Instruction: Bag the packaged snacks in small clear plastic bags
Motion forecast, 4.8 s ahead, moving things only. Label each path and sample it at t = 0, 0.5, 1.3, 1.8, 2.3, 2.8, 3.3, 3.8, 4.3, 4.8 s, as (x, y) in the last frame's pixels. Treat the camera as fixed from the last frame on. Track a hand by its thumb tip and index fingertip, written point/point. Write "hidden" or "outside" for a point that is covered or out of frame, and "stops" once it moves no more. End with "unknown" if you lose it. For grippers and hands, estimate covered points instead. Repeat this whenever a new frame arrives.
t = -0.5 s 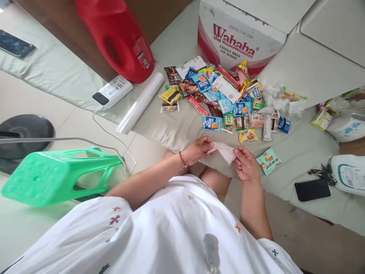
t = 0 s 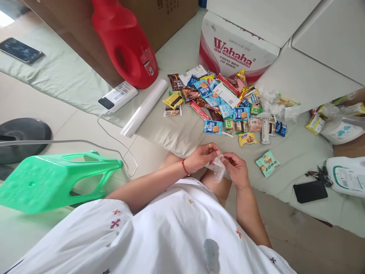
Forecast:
clear plastic film sheet: (220, 165) (219, 155) (219, 158) (213, 155) (212, 153) (208, 153) (219, 154) (218, 153) (222, 148) (224, 154)
left hand: (221, 151)/(219, 153) (213, 153)/(209, 153) (213, 140)/(209, 145) (208, 136)/(205, 143) (202, 138)/(203, 141) (199, 135)/(201, 138) (202, 141)/(196, 139) unknown
right hand: (223, 158)/(222, 156) (228, 154)/(230, 154) (236, 158)/(236, 157) (224, 155)/(224, 154) (215, 154)/(217, 151) (215, 152)/(217, 154) (248, 162)/(249, 163) (251, 157)/(250, 160) stops

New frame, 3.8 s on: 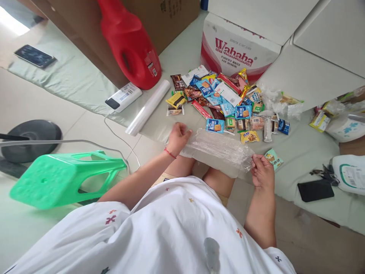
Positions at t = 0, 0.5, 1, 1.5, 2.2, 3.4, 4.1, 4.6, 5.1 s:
clear plastic film sheet: (220, 151) (224, 146) (226, 152) (238, 163) (225, 156) (217, 157) (221, 157) stops
right hand: (252, 155)/(252, 158) (253, 152)/(250, 155) (254, 153)/(252, 157) (260, 160)/(260, 160) (245, 147)/(239, 148) (242, 157)/(244, 152) (251, 145)/(248, 148) (249, 143)/(247, 144) (252, 146)/(251, 148)

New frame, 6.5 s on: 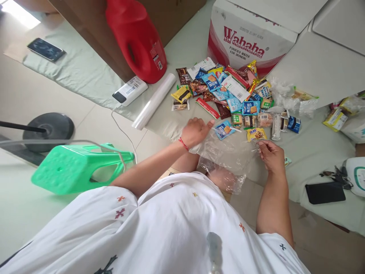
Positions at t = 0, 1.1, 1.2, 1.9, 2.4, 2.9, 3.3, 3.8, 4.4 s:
clear plastic film sheet: (227, 158) (236, 154) (236, 157) (238, 154) (229, 152) (224, 154) (226, 153) (218, 151) (209, 150)
dark brown snack packet: (223, 110) (223, 110) (223, 110) (223, 110) (223, 110) (223, 107) (254, 114) (225, 151) hidden
green-edged cracker packet: hidden hidden hidden hidden hidden hidden (249, 125) (249, 141) (249, 141)
left hand: (210, 118)/(204, 127) (215, 125)/(215, 126) (215, 125)/(215, 127) (223, 144)/(225, 143) (209, 143)/(217, 128) stops
right hand: (258, 142)/(258, 143) (272, 132)/(273, 131) (281, 133)/(282, 130) (208, 160)/(207, 148) (232, 176)/(225, 174) (221, 112)/(229, 105) (251, 118)/(255, 119) (222, 147)/(232, 151) (177, 73)/(183, 71)

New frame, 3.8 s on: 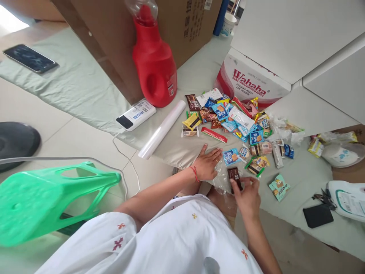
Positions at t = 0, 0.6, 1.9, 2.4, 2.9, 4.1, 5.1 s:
clear plastic film sheet: (229, 180) (220, 178) (224, 179) (241, 189) (248, 192) (223, 176) (224, 187)
dark brown snack packet: (193, 102) (189, 97) (237, 175) (237, 175) (237, 175) (242, 177) (240, 194)
green-edged cracker packet: (255, 167) (255, 167) (255, 167) (255, 167) (255, 167) (255, 167) (257, 183)
right hand: (235, 177)/(242, 178) (188, 100)/(193, 98) (227, 195)/(226, 189) (233, 199)/(235, 197) (254, 212)/(263, 195) (239, 180)/(247, 172) (246, 174)/(250, 167)

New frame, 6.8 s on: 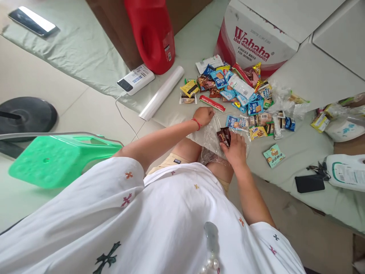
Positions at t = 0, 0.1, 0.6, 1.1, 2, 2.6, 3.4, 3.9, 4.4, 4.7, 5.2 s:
clear plastic film sheet: (216, 141) (215, 139) (224, 144) (224, 145) (225, 134) (222, 133) (226, 139) (225, 138) (225, 139) (223, 140) (227, 140)
dark brown snack packet: (225, 136) (227, 138) (226, 128) (227, 131) (226, 133) (225, 132) (225, 140) (225, 139) (224, 140) (223, 141) (228, 140)
left hand: (214, 112)/(212, 116) (215, 111)/(212, 116) (216, 113)/(213, 116) (214, 131)/(214, 133) (209, 139)/(207, 141) (202, 131)/(201, 130) (218, 137)/(216, 135) (225, 135)/(221, 132) (222, 144)/(229, 135) (219, 148)/(227, 138) (231, 138)/(229, 135)
right hand: (224, 141)/(230, 133) (229, 142)/(233, 133) (226, 128)/(225, 119) (239, 130)/(237, 129) (248, 131)/(245, 132) (238, 125)/(235, 119) (241, 133)/(244, 130) (234, 136)/(230, 133) (221, 150)/(218, 140) (225, 148)/(220, 142) (231, 146)/(231, 139)

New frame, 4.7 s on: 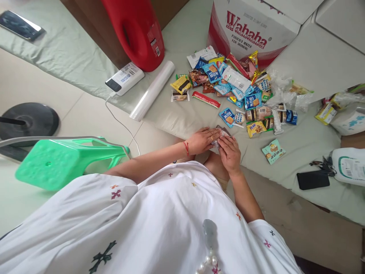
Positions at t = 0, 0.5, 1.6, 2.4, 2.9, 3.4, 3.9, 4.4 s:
clear plastic film sheet: (220, 138) (224, 138) (350, 95) stops
dark brown snack packet: (220, 139) (224, 138) (350, 95) stops
dark brown snack packet: (220, 139) (224, 138) (350, 95) stops
folded clear plastic piece: hidden hidden hidden (307, 98) (313, 95) (242, 128) (218, 129) (208, 130)
crumpled clear plastic wad: hidden hidden hidden hidden hidden (301, 124) (296, 132) hidden
left hand: (215, 146)/(223, 136) (225, 137)/(224, 133) (198, 125)/(198, 124) (194, 124)/(195, 128) (193, 124)/(195, 128) (239, 123)/(234, 129) (215, 124)/(211, 127) (207, 123)/(201, 127)
right hand: (220, 146)/(215, 140) (226, 144)/(227, 137) (360, 112)/(357, 116) unknown

